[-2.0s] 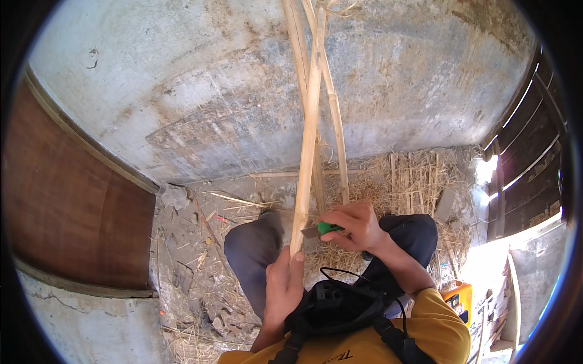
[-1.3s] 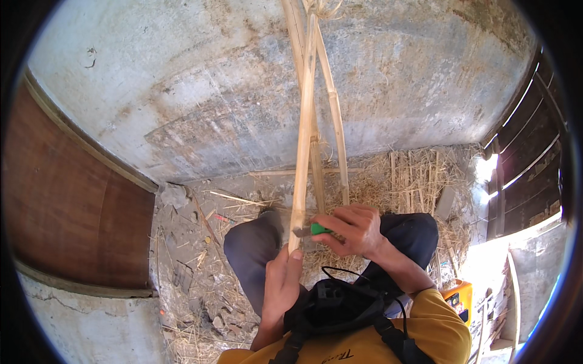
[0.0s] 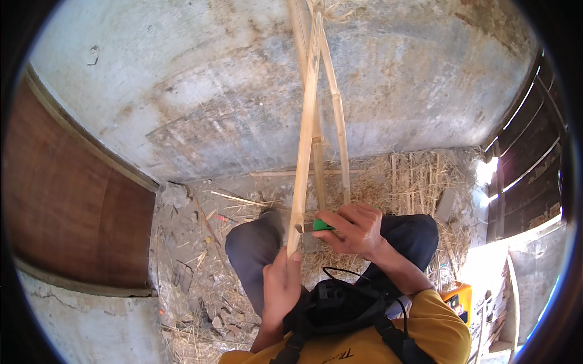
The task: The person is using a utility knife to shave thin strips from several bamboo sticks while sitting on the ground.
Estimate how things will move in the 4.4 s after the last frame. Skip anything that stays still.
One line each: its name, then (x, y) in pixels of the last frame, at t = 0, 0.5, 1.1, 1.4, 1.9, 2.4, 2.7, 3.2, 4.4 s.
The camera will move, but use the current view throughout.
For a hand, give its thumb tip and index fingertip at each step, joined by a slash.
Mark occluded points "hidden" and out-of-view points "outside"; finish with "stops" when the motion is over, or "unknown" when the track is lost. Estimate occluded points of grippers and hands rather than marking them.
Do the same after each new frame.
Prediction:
green utility knife: (322, 225) (322, 224) (321, 224) (322, 222) (323, 219) (350, 186) (345, 211) (337, 215) (353, 199)
bamboo strip with curled shavings: (305, 138) (305, 141) (302, 140) (306, 140) (304, 139) (311, 143) (303, 147) (317, 153) (321, 145)
right hand: (314, 232)/(322, 214) (314, 231)/(322, 213) (316, 233)/(321, 214) (316, 230)/(321, 212) (315, 228)/(321, 211) (334, 197)/(342, 182) (319, 225)/(322, 204) (316, 220)/(318, 215) (333, 208)/(333, 198)

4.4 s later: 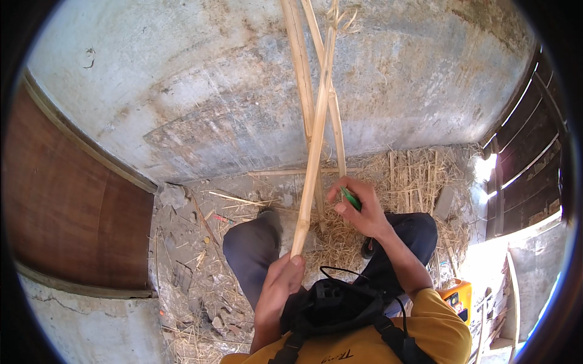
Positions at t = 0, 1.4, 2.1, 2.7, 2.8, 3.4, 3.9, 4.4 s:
green utility knife: (350, 198) (310, 241) (309, 235) (384, 150) (374, 161) (319, 235) (312, 242) (312, 241)
bamboo strip with curled shavings: (317, 144) (293, 143) (293, 143) (349, 167) (320, 151) (310, 144) (297, 147) (300, 147)
left hand: (297, 256)/(302, 269) (315, 254)/(300, 244) (307, 243)/(297, 255) (319, 275)/(312, 271) (308, 267)/(306, 266) (292, 252)/(304, 268) (318, 259)/(305, 249) (318, 255)/(301, 248)
right hand: (330, 207)/(329, 197) (309, 249)/(310, 234) (309, 242)/(310, 229) (378, 153)/(376, 155) (372, 162)/(366, 166) (313, 246)/(315, 228) (308, 248)/(309, 234) (308, 247)/(310, 233)

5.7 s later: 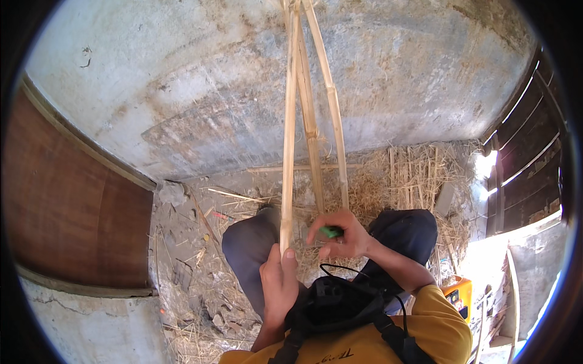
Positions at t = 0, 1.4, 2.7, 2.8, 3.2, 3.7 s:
green utility knife: (330, 232) (344, 218) (349, 214) (347, 215) (372, 190) (360, 200)
bamboo strip with curled shavings: (289, 141) (343, 143) (346, 146) (346, 146) (340, 151) (332, 143)
left hand: (289, 252)/(291, 258) (312, 257)/(312, 263) (305, 255)/(310, 273) (306, 256)/(310, 273) (300, 257)/(305, 273) (297, 253)/(302, 272)
right hand: (315, 255)/(310, 240) (325, 240)/(325, 235) (327, 234)/(326, 230) (331, 235)/(329, 230) (369, 202)/(363, 209) (334, 208)/(327, 190)

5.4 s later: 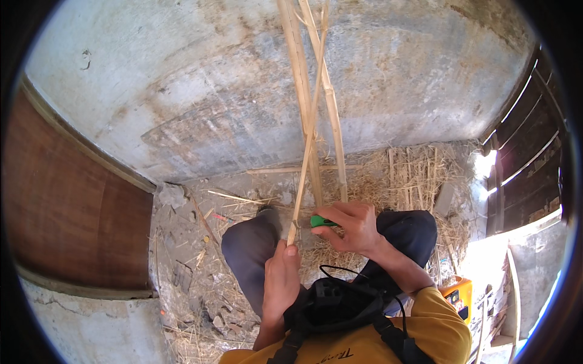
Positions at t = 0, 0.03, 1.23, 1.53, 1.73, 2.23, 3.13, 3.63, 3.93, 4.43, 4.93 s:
green utility knife: (320, 221) (319, 221) (355, 162) (369, 125) (371, 110) (379, 138) (321, 226) (318, 223) (320, 217) (376, 134) (364, 164)
bamboo strip with curled shavings: (309, 139) (308, 139) (329, 162) (332, 173) (330, 174) (323, 162) (310, 140) (304, 141) (304, 142) (349, 161) (341, 157)
left hand: (291, 245)/(296, 257) (290, 245)/(296, 257) (293, 277)/(293, 285) (294, 284)/(293, 288) (294, 285)/(291, 292) (297, 269)/(295, 271) (300, 248)/(298, 250) (297, 248)/(298, 251) (297, 247)/(297, 259) (312, 275)/(308, 275) (312, 252)/(311, 250)
right hand: (312, 230)/(318, 214) (312, 230)/(318, 213) (347, 168)/(352, 158) (362, 126)/(366, 124) (365, 110)/(369, 110) (385, 117)/(361, 128) (315, 237)/(319, 219) (314, 234)/(319, 217) (315, 225)/(320, 210) (369, 138)/(364, 141) (335, 176)/(333, 166)

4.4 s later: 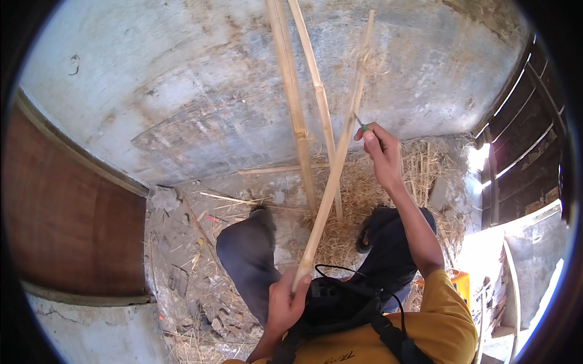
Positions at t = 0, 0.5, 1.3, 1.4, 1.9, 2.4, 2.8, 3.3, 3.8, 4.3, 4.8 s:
green utility knife: (366, 130) (355, 162) (314, 222) (313, 221) (322, 201) (325, 189) (328, 180) (340, 151) (353, 125) (340, 154) (310, 219)
bamboo strip with curled shavings: (340, 159) (331, 155) (298, 137) (295, 136) (303, 137) (304, 146) (304, 157) (310, 173) (318, 183) (311, 172) (295, 148)
left hand: (307, 275)/(303, 276) (306, 252)/(305, 251) (291, 243)/(295, 248) (290, 243)/(293, 247) (291, 243)/(295, 252) (292, 253)/(294, 266) (293, 263)/(293, 276) (295, 277)/(295, 289) (296, 289)/(298, 295) (294, 270)/(296, 274) (288, 249)/(290, 250)
right hand: (360, 135)/(355, 138) (326, 175)/(323, 165) (309, 233)/(312, 215) (309, 231)/(312, 214) (312, 215)/(319, 198) (317, 199)/(324, 185) (321, 187)/(326, 173) (332, 155)/(336, 150) (348, 126)/(352, 126) (336, 158)/(334, 159) (309, 228)/(313, 215)

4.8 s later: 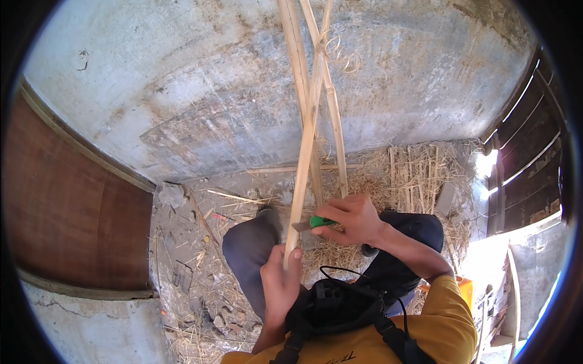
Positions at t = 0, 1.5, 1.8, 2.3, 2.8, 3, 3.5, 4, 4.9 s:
green utility knife: (318, 221) (333, 190) (348, 182) (314, 230) (319, 216) (319, 217) (319, 215) (320, 213) (324, 212)
bamboo strip with curled shavings: (306, 150) (312, 153) (324, 160) (296, 149) (301, 154) (301, 154) stops
left hand: (296, 250)/(297, 252) (304, 254)/(300, 259) (309, 257)/(304, 261) (299, 246)/(294, 248) (299, 250)/(296, 257) (299, 253)/(295, 260) (297, 259)/(293, 267) (299, 262)/(294, 264) (301, 263)/(296, 265)
right hand: (317, 231)/(321, 217) (328, 195)/(336, 185) (336, 190)/(342, 180) (310, 238)/(314, 223) (314, 227)/(320, 211) (314, 225)/(319, 210) (313, 224)/(320, 209) (315, 223)/(322, 207) (317, 222)/(326, 204)

